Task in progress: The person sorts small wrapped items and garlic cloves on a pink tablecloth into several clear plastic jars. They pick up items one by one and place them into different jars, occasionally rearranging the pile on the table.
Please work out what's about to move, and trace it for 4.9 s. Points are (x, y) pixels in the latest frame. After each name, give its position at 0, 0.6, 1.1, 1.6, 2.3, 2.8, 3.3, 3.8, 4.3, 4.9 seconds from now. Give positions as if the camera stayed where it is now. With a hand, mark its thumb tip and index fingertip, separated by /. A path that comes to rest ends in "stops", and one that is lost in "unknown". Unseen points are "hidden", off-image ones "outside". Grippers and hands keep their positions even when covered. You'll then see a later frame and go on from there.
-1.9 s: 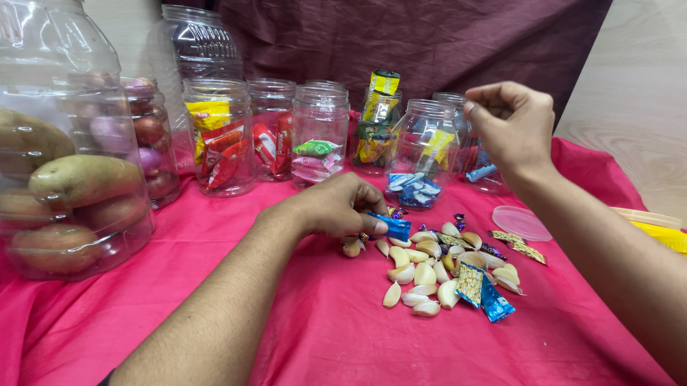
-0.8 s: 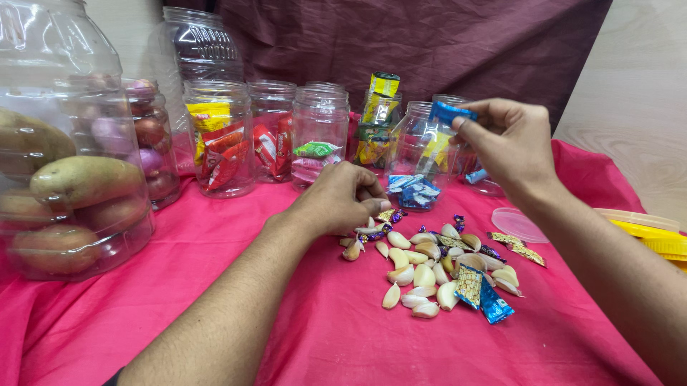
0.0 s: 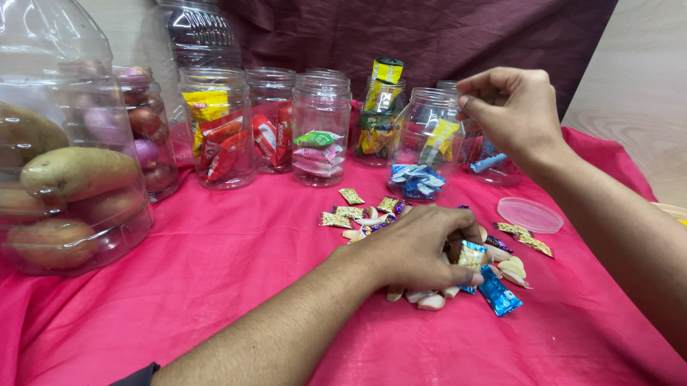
blue candy packet: (499, 294) (498, 292) (458, 200) (434, 194) (477, 85) hidden hidden hidden hidden hidden
gold candy packet with blue edges: (470, 261) (445, 247) (423, 236) stops
left hand: (480, 284)/(475, 243) (482, 309)/(507, 272) (435, 205)/(436, 194) (414, 199)/(421, 182) (391, 179)/(393, 165) (406, 219)/(400, 210) (410, 225)/(402, 218) (392, 218)/(390, 213) (376, 222)/(374, 217) (426, 225)/(399, 193)
right hand: (462, 100)/(459, 88) (463, 185)/(459, 180) (462, 181)/(452, 189) (451, 196)/(441, 190) (488, 86)/(486, 83) (474, 88)/(475, 75) (467, 189)/(456, 181) (439, 352)/(396, 315) (476, 247)/(459, 230) (459, 229)/(452, 208)

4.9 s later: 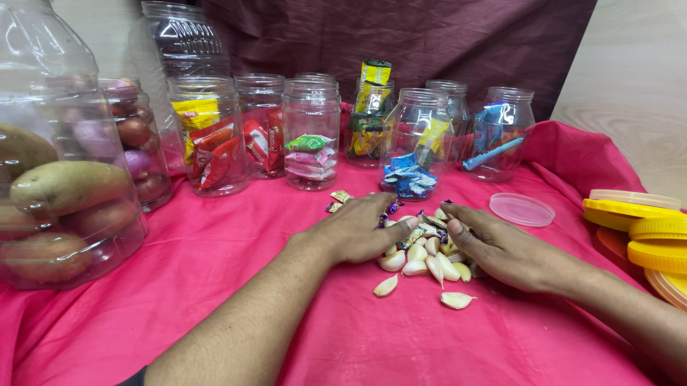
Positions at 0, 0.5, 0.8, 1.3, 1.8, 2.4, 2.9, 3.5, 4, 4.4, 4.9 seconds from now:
gold candy packet with blue edges: (412, 234) (412, 234) (412, 234) (412, 234) (412, 234) (412, 234) (381, 220) (391, 184) (446, 85) (442, 66) hidden
gold candy packet: hidden hidden hidden (394, 202) (402, 190) (445, 78) hidden hidden hidden hidden hidden
gold candy packet: hidden hidden hidden hidden hidden hidden hidden hidden (347, 201) (346, 200) (359, 190)
left hand: (416, 223)/(390, 192) (422, 231)/(401, 215) (385, 220)/(387, 202) (380, 198)/(383, 175) (397, 189)/(386, 182) (395, 216)/(370, 220) (388, 230)/(382, 215) (394, 194)/(380, 197) (337, 206)/(334, 191) (333, 222)/(333, 202) (349, 187)/(346, 191)
right hand: (449, 226)/(442, 205) (418, 210)/(418, 213) (411, 211)/(401, 209) (403, 206)/(401, 200) (409, 190)/(406, 182) (457, 73)/(462, 59) (453, 87)/(453, 69) (403, 188)/(398, 182) (459, 83)/(461, 83) (454, 59)/(456, 52) (437, 126)/(433, 120)

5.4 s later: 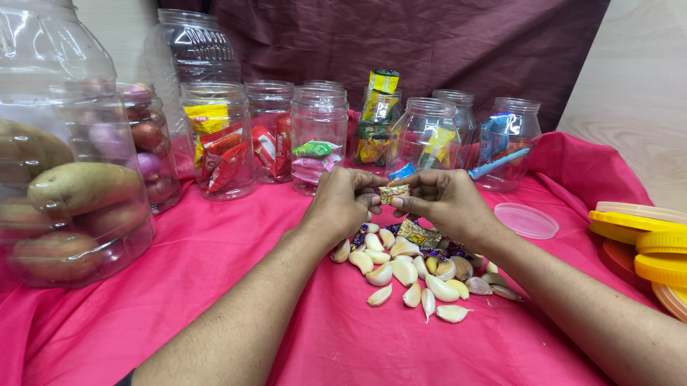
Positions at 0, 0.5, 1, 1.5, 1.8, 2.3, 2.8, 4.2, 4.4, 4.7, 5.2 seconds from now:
gold candy packet: (393, 194) (403, 184) (427, 143) (470, 89) (469, 82) (404, 181) hidden hidden hidden hidden hidden
gold candy packet: hidden hidden (358, 210) (363, 201) (370, 199) (377, 198) (393, 203) (467, 87) (461, 74) hidden hidden
gold candy packet: hidden hidden hidden hidden hidden hidden hidden hidden hidden (341, 223) (388, 195)
left hand: (375, 198)/(386, 181) (354, 197)/(365, 177) (348, 225)/(362, 194) (356, 204)/(361, 193) (361, 204)/(364, 196) (370, 201)/(369, 192) (382, 199)/(380, 200) (348, 214)/(335, 212) (352, 235)/(330, 230) (350, 240)/(332, 223) (395, 204)/(387, 197)
right hand: (397, 203)/(390, 189) (414, 184)/(412, 181) (449, 150)/(442, 154) (481, 98)/(484, 99) (476, 86)/(481, 90) (461, 126)/(459, 124) (402, 206)/(398, 198) (480, 91)/(482, 89) (471, 75)/(474, 73) (464, 88)/(468, 78) (400, 194)/(394, 185)

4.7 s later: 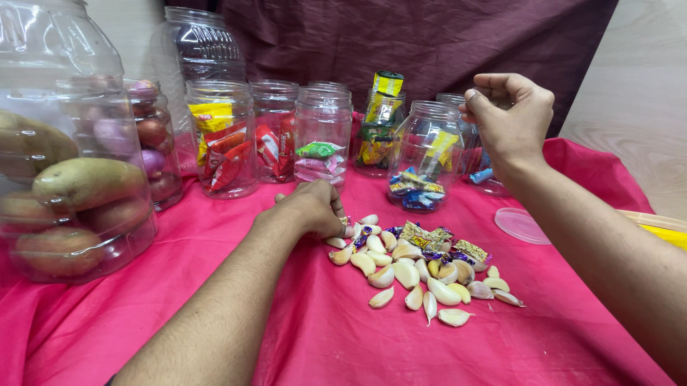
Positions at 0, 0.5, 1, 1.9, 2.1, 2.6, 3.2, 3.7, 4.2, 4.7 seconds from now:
gold candy packet: (343, 222) (392, 195) (398, 199) (437, 111) (450, 95) hidden hidden hidden hidden hidden
gold candy packet: (416, 235) (416, 235) (416, 235) (416, 235) (416, 235) (416, 235) (421, 222) (406, 215) (418, 196) (462, 109)
left hand: (352, 239)/(335, 223) (399, 204)/(391, 197) (393, 207)/(395, 186) (374, 233)/(364, 220) (374, 237)/(363, 221) (417, 257)/(438, 220) (419, 231)/(418, 218) (401, 209)/(406, 190) (412, 217)/(415, 186) (394, 209)/(400, 190)
right hand: (471, 89)/(475, 79) (404, 194)/(398, 185) (409, 200)/(403, 192) (449, 116)/(452, 106) (458, 92)/(461, 81) (458, 115)/(446, 97) (425, 234)/(421, 235) (430, 210)/(417, 211) (437, 203)/(432, 200) (474, 110)/(473, 110)

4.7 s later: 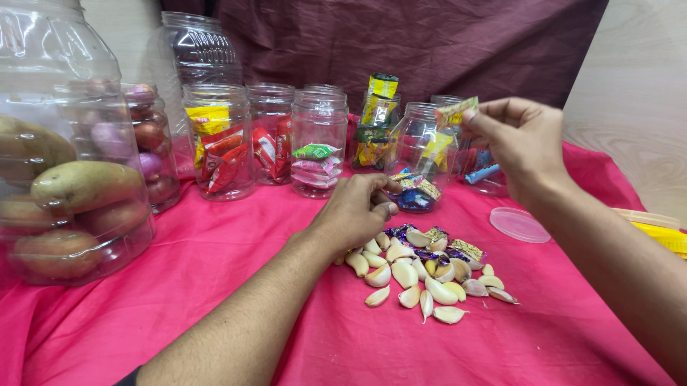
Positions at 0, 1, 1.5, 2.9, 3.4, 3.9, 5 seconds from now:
gold candy packet: (435, 234) (433, 219) (432, 212) (434, 168) (454, 96) hidden hidden
gold candy packet: (466, 249) (466, 249) (466, 249) (466, 249) (466, 249) hidden (429, 208)
left hand: (391, 211)/(396, 192) (439, 244)/(424, 256) (422, 209)/(419, 202) (407, 197)/(402, 195) (453, 254)/(466, 231) (445, 262)/(459, 247) (422, 193)/(407, 215)
right hand: (468, 113)/(467, 113) (436, 232)/(433, 229) (443, 218)/(441, 214) (449, 170)/(445, 165) (464, 91)/(464, 83) (458, 175)/(453, 169) (445, 209)/(439, 208)

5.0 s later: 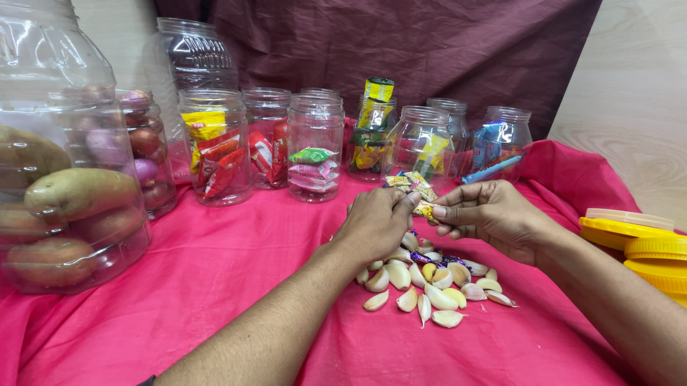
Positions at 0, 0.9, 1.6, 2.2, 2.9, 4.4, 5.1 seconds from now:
gold candy packet: (426, 211) (447, 96) hidden hidden hidden hidden hidden
purple wrapped toffee: hidden hidden (426, 260) (420, 254) (425, 225) hidden hidden
purple wrapped toffee: hidden hidden hidden hidden hidden (399, 232) (402, 206)
left hand: (418, 196)/(404, 218) (410, 244)/(411, 233) (385, 231)/(399, 224) (374, 221)/(391, 219) (418, 222)/(412, 214) (392, 234)/(395, 227) (405, 217)/(396, 208)
right hand: (442, 211)/(436, 210) (459, 90)/(463, 83) (452, 238)/(442, 234) (424, 257)/(424, 256) (435, 236)/(422, 219) (417, 222)/(412, 215) (411, 206)/(411, 206)

